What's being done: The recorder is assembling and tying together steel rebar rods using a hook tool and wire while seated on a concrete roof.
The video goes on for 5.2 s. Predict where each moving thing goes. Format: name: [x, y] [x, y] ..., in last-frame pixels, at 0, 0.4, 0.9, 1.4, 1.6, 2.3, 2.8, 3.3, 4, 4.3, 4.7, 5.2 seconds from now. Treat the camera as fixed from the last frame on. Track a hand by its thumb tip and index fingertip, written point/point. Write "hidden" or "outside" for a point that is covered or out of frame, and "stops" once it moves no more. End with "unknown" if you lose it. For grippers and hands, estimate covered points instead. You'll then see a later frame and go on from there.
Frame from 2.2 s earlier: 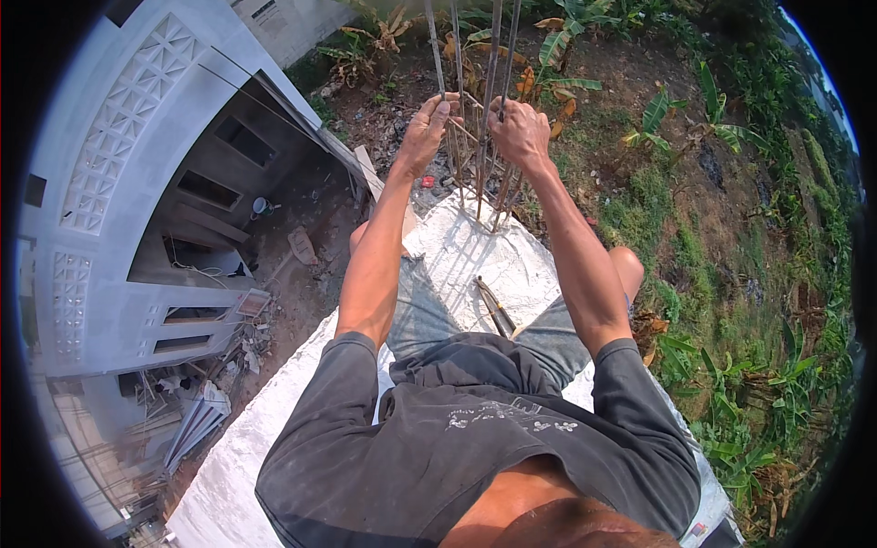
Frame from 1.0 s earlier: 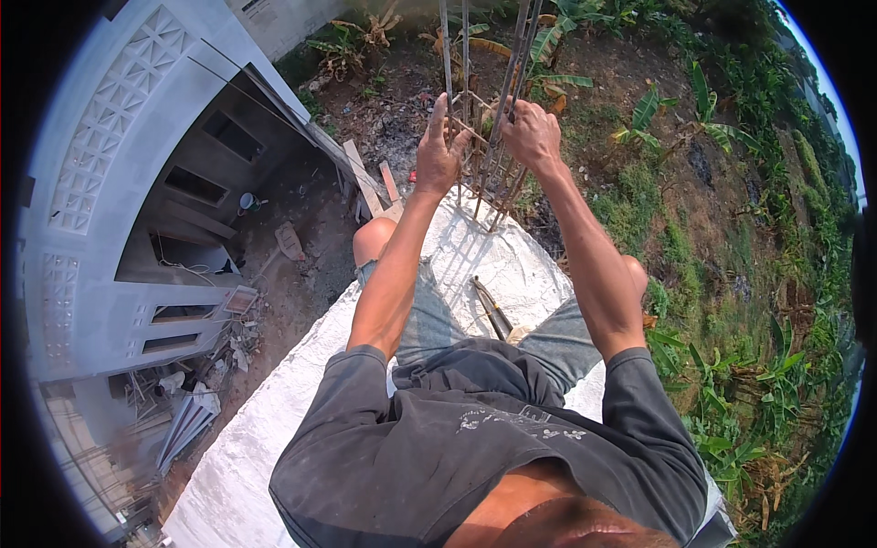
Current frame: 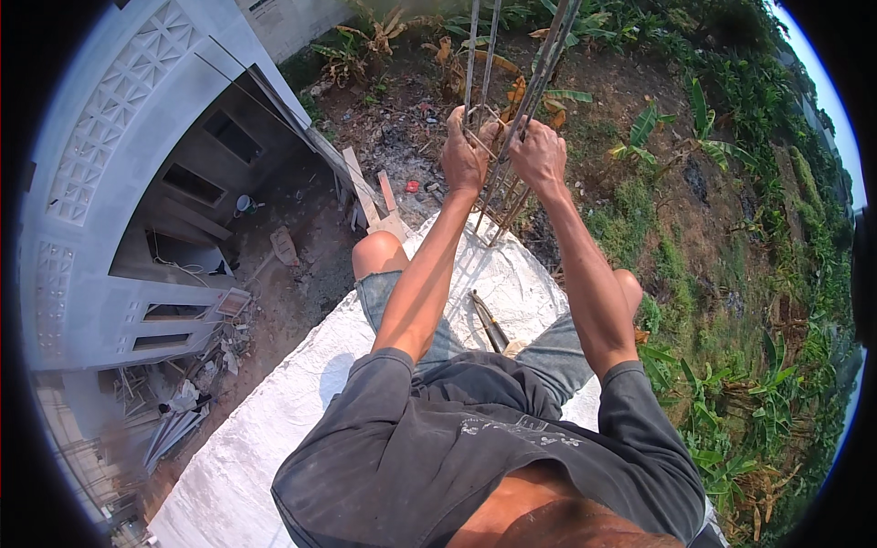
steel rebar cage with square stirrups: [510, 71] [507, 74] [507, 74] [509, 81] [499, 102] [490, 79] [510, 79] [513, 84] [503, 90] [499, 97] [497, 86] [486, 96]
left hand: [493, 127]/[464, 110] [498, 129]/[466, 111] [496, 131]/[472, 123] [491, 136]/[472, 133] [486, 139]/[478, 133] [480, 138]/[474, 124] [472, 153]/[470, 148] [474, 152]/[472, 155] [463, 110]/[473, 111] stops
right hand: [511, 131]/[513, 132] [510, 130]/[512, 131] [511, 133]/[514, 136] [512, 140]/[516, 141] [510, 139]/[511, 141] [509, 140]/[508, 141] [514, 142]/[515, 141] [515, 146]/[516, 140] [513, 143]/[512, 141] [514, 139]/[513, 140] [512, 145]/[510, 142] [503, 147]/[502, 136]

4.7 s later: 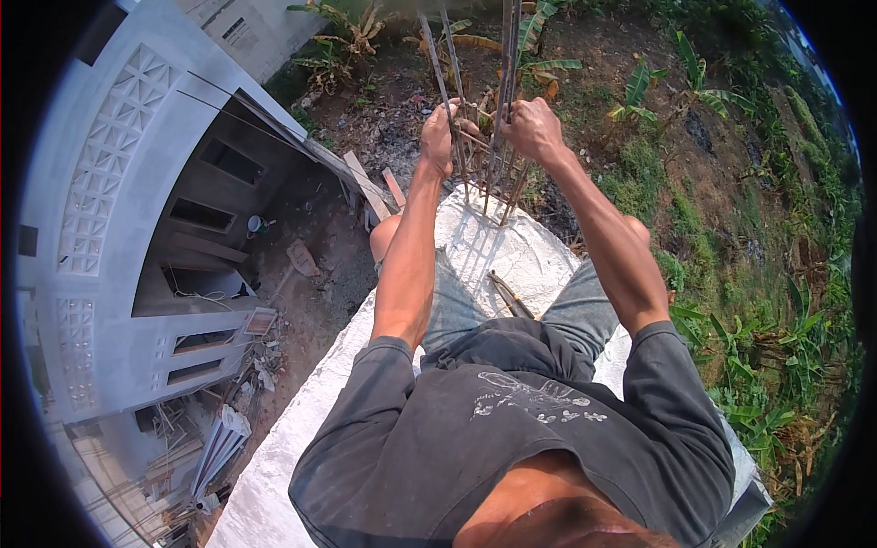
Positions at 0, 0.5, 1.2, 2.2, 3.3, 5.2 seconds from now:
steel rebar cage with square stirrups: [478, 66] [469, 77] [465, 76] outside [480, 123] [478, 114]
left hand: [454, 100]/[461, 98] [450, 96]/[463, 94] [466, 142]/[456, 138] [456, 152]/[440, 148] [466, 138]/[457, 138] [425, 129]/[468, 139]
right hand: [503, 120]/[501, 118] [495, 123]/[492, 113] [493, 119]/[499, 115] [585, 235]/[588, 216] [507, 296]/[504, 285] [530, 309]/[528, 307]

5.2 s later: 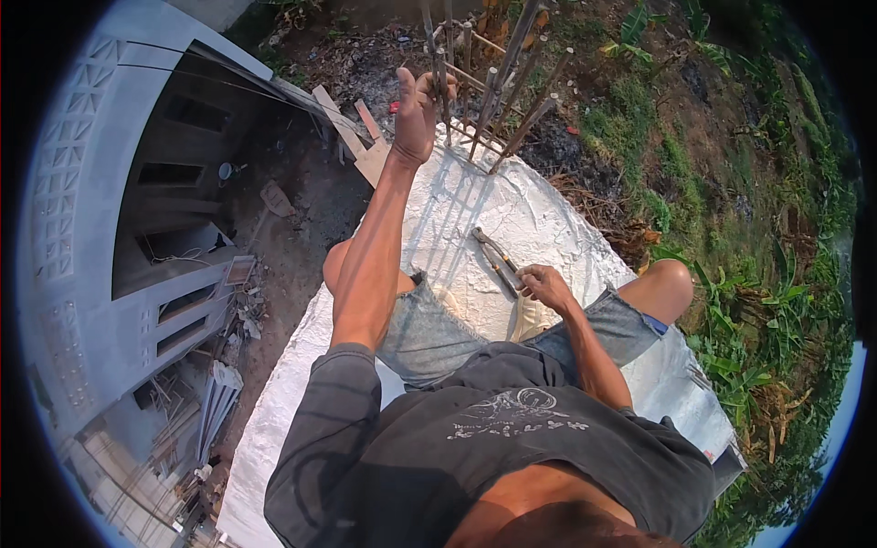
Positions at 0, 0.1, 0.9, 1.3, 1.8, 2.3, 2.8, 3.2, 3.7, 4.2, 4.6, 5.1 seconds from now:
steel rebar cage with square stirrups: [473, 48] [471, 48] [486, 34] [490, 15] [506, 8] [507, 4] [497, 4] [496, 6] [494, 6] outside outside outside
left hand: [400, 68]/[457, 79] [403, 69]/[454, 84] [432, 70]/[454, 82] [433, 76]/[448, 83] [427, 70]/[457, 65] [415, 69]/[453, 70] [422, 68]/[454, 75] [436, 78]/[451, 77] [444, 82]/[454, 86] [418, 82]/[438, 74] [409, 86]/[429, 82] [419, 91]/[430, 84]
right hand: [523, 274]/[520, 270] [500, 276]/[497, 267] [517, 218]/[512, 200] [464, 117]/[465, 101] [459, 94]/[452, 78] [467, 108]/[474, 97] [458, 94]/[453, 80] [459, 103]/[467, 87] [458, 102]/[457, 90] [461, 93]/[454, 89] [448, 99]/[452, 90] [440, 95]/[443, 91]

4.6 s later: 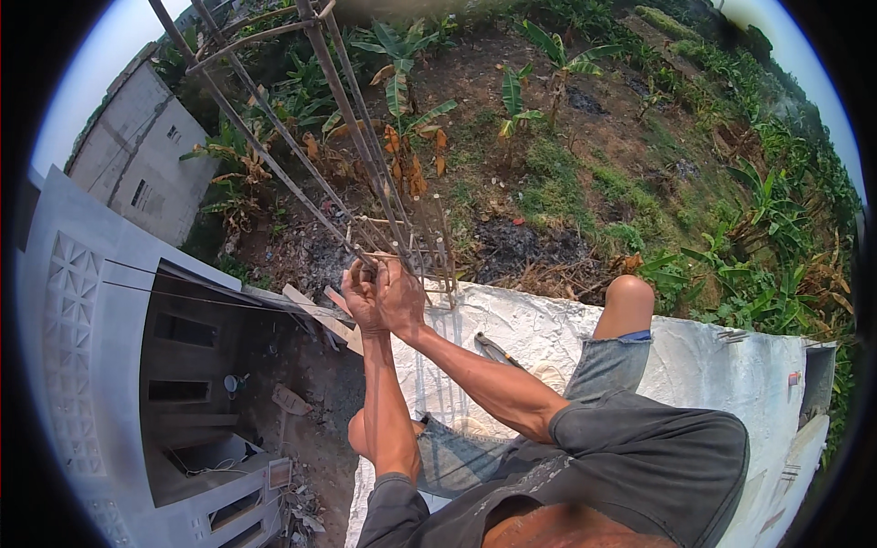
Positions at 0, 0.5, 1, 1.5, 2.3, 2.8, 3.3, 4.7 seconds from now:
steel rebar cage with square stirrups: [299, 123] [266, 112] [271, 108] [270, 109] [267, 115] [263, 116] [277, 109] [271, 112]
left hand: [350, 269]/[363, 260] [359, 270]/[365, 261] [364, 264]/[370, 257] [364, 272]/[367, 263] [369, 271]/[371, 270] [363, 267]/[365, 271] [374, 264]/[373, 270] [354, 263]/[368, 253]
right hand: [381, 267]/[382, 259] [374, 267]/[377, 262] [377, 261]/[369, 258] [383, 274]/[382, 267] [393, 277]/[386, 272] [390, 285]/[389, 274] [385, 283]/[391, 266] [366, 282]/[369, 264]

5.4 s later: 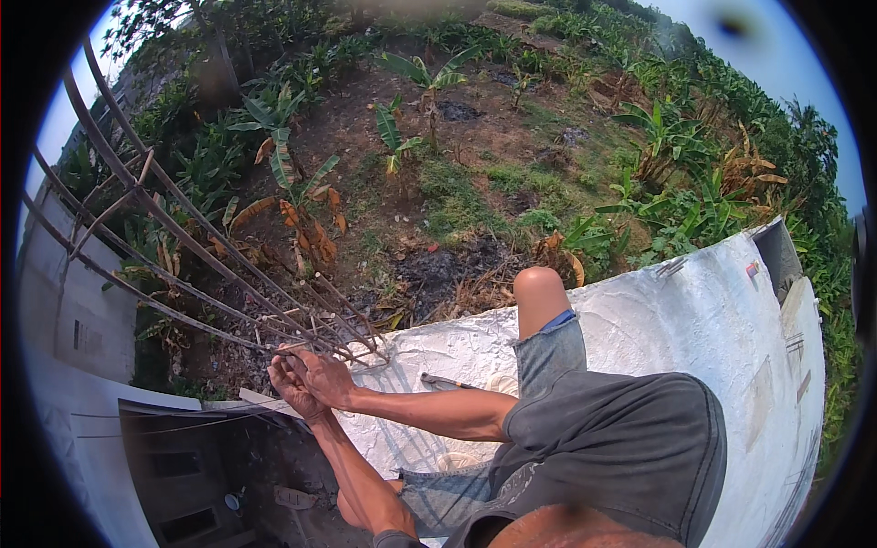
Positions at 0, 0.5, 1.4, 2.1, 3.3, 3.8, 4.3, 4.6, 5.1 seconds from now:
black pincer pliers with yellow bands: [447, 384] [447, 384] [447, 384] [438, 388] [425, 395] [357, 380] [344, 396] [321, 399] [316, 402]
steel rebar cage with square stirrups: [158, 236] [160, 238] [160, 237] [270, 312] [266, 312] [262, 301] [199, 241] [207, 243] [262, 296]
left hand: [269, 370]/[280, 356] [277, 366]/[280, 356] [283, 356]/[298, 352] [276, 353]/[293, 342] [276, 363]/[299, 354] [276, 362]/[297, 345] [281, 369]/[302, 352] [280, 364]/[300, 352] [278, 357]/[299, 344]
right hand: [292, 360]/[290, 346] [290, 367]/[291, 354] [310, 340]/[304, 350] [462, 398]/[458, 364] [451, 402]/[460, 404] [411, 396]/[400, 374] [399, 406]/[381, 383] [383, 406]/[364, 380] [381, 395]/[362, 370]

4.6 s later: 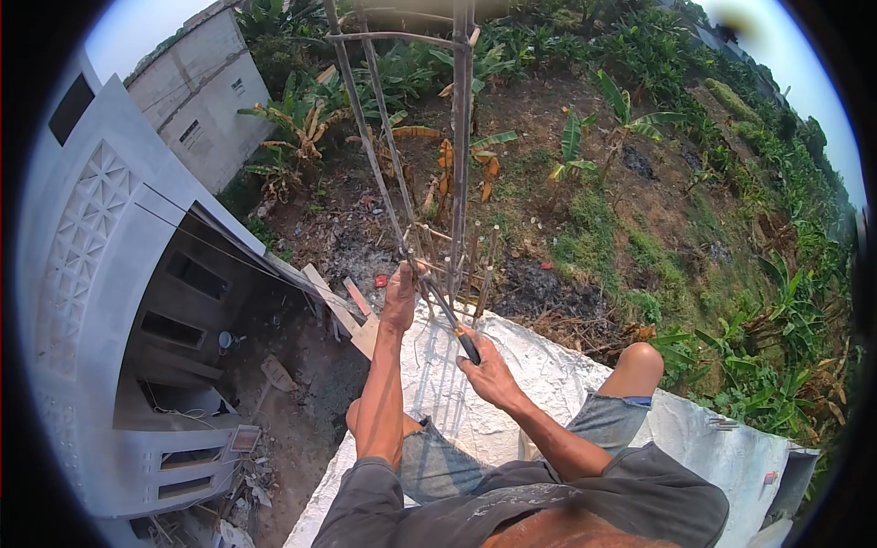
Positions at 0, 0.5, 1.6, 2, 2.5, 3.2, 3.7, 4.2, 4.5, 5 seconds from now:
steel rebar cage with square stirrups: [418, 123] [437, 200] [441, 193] [436, 197] [436, 197] [436, 197] [431, 193] [424, 191] [431, 198] [431, 198]
left hand: [404, 262]/[425, 266] [409, 256]/[431, 259] [410, 257]/[431, 261] [423, 280]/[445, 286] [440, 278]/[443, 290] [451, 278]/[449, 286] [400, 246]/[435, 263] [395, 249]/[420, 256] [444, 282]/[460, 289] [451, 282]/[455, 294]
right hand: [463, 359]/[463, 328] [468, 350]/[468, 318] [464, 336]/[451, 337] [468, 333]/[445, 349] [467, 347]/[472, 335] [472, 335]/[470, 335] [455, 338]/[461, 336] [452, 339]/[454, 335] [477, 344]/[460, 357] [479, 335]/[460, 344]

